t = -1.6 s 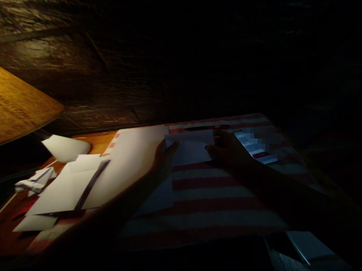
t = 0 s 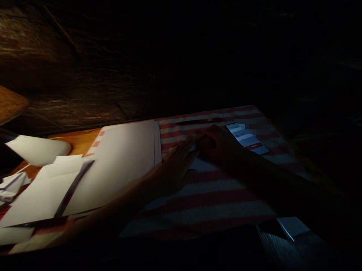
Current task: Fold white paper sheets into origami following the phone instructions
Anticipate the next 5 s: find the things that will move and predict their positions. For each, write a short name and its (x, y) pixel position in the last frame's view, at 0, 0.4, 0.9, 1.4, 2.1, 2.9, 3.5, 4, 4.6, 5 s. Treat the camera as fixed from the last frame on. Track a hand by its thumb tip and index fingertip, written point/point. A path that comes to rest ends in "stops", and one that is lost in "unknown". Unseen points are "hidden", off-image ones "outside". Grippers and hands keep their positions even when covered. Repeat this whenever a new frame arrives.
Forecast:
folded white paper sheet: (198, 161) (198, 161) (199, 161) (198, 161) (194, 167) (186, 162) (187, 162) (188, 159) (191, 158) (190, 147)
left hand: (192, 170)/(203, 152) (192, 170)/(202, 151) (193, 168)/(202, 151) (193, 168)/(202, 150) (194, 167)/(202, 150) (176, 154)/(176, 155) (176, 160)/(173, 151) (174, 155)/(177, 145) (173, 158)/(181, 144) (175, 150)/(172, 127)
right hand: (201, 148)/(199, 142) (200, 149)/(199, 144) (200, 148)/(198, 143) (200, 148)/(198, 142) (195, 160)/(194, 146) (203, 156)/(206, 150) (204, 151)/(206, 143) unknown

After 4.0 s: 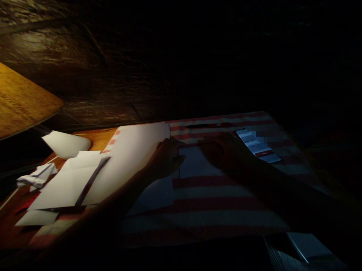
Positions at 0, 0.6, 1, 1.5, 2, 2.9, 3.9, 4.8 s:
folded white paper sheet: (196, 162) (199, 161) (199, 150) (197, 146) (208, 158) (193, 148) (203, 164) (202, 178)
left hand: (183, 157)/(186, 147) (182, 159)/(190, 147) (185, 152)/(183, 130) (176, 143)/(175, 127) (182, 162)/(188, 134) unknown

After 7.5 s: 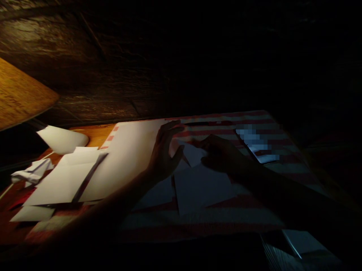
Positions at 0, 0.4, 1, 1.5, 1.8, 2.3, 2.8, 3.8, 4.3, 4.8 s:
left hand: (184, 147)/(187, 133) (194, 161)/(202, 147) (192, 161)/(204, 150) (181, 144)/(175, 134) (182, 148)/(180, 142) (191, 157)/(195, 155) (191, 159)/(195, 158) (190, 160)/(196, 158) (190, 163)/(200, 157) (191, 164)/(200, 158)
right hand: (204, 160)/(199, 149) (202, 162)/(202, 149) (206, 158)/(206, 153) (207, 150)/(212, 152) (209, 143)/(211, 142) (205, 153)/(201, 150) (205, 154)/(199, 151) (203, 153)/(198, 146) stops

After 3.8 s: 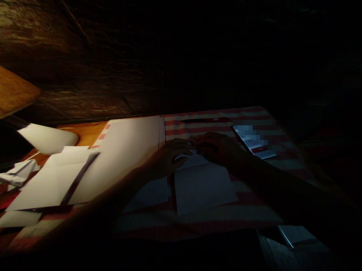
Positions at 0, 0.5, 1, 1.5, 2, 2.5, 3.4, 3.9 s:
left hand: (187, 158)/(193, 156) (187, 161)/(197, 155) (187, 162)/(197, 156) (185, 160)/(197, 156) (173, 173)/(196, 154) (172, 170)/(196, 155) (175, 174)/(196, 155) (176, 172)/(197, 155)
right hand: (200, 151)/(194, 144) (200, 152)/(195, 144) (200, 152)/(195, 144) (200, 151)/(194, 145) (204, 152)/(196, 152) (207, 153)/(198, 154) stops

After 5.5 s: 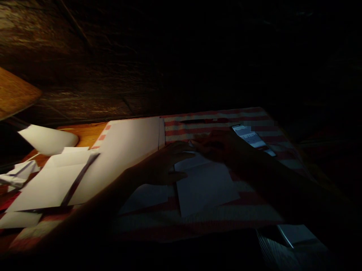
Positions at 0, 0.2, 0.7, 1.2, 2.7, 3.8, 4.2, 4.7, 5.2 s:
folded white paper sheet: (204, 180) (204, 180) (203, 180) (205, 182) (204, 187) (191, 149) (190, 147) stops
left hand: (186, 175)/(199, 157) (186, 175)/(198, 157) (183, 172)/(195, 157) (183, 171)/(194, 156) (194, 148)/(191, 148) (164, 128)/(157, 144) stops
right hand: (202, 148)/(200, 150) (202, 148)/(196, 145) (202, 149)/(191, 144) (202, 151)/(192, 144) (196, 161)/(193, 136) (208, 135)/(214, 135) (209, 132)/(213, 131) (209, 131)/(215, 131) (210, 129)/(216, 130)

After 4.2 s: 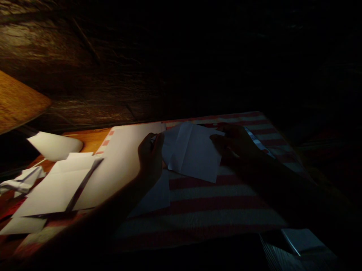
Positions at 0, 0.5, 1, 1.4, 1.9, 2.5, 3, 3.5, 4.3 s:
folded white paper sheet: (192, 151) (191, 152) (191, 150) (190, 150) (191, 151) (191, 151) (191, 149) (191, 149) (189, 141)
left hand: (165, 133)/(157, 149) (165, 133)/(158, 149) (164, 132)/(157, 149) (164, 133)/(157, 149) (164, 133)/(158, 149) (164, 133)/(159, 148) (161, 132)/(157, 146) (163, 132)/(158, 147) (179, 145)/(171, 133)

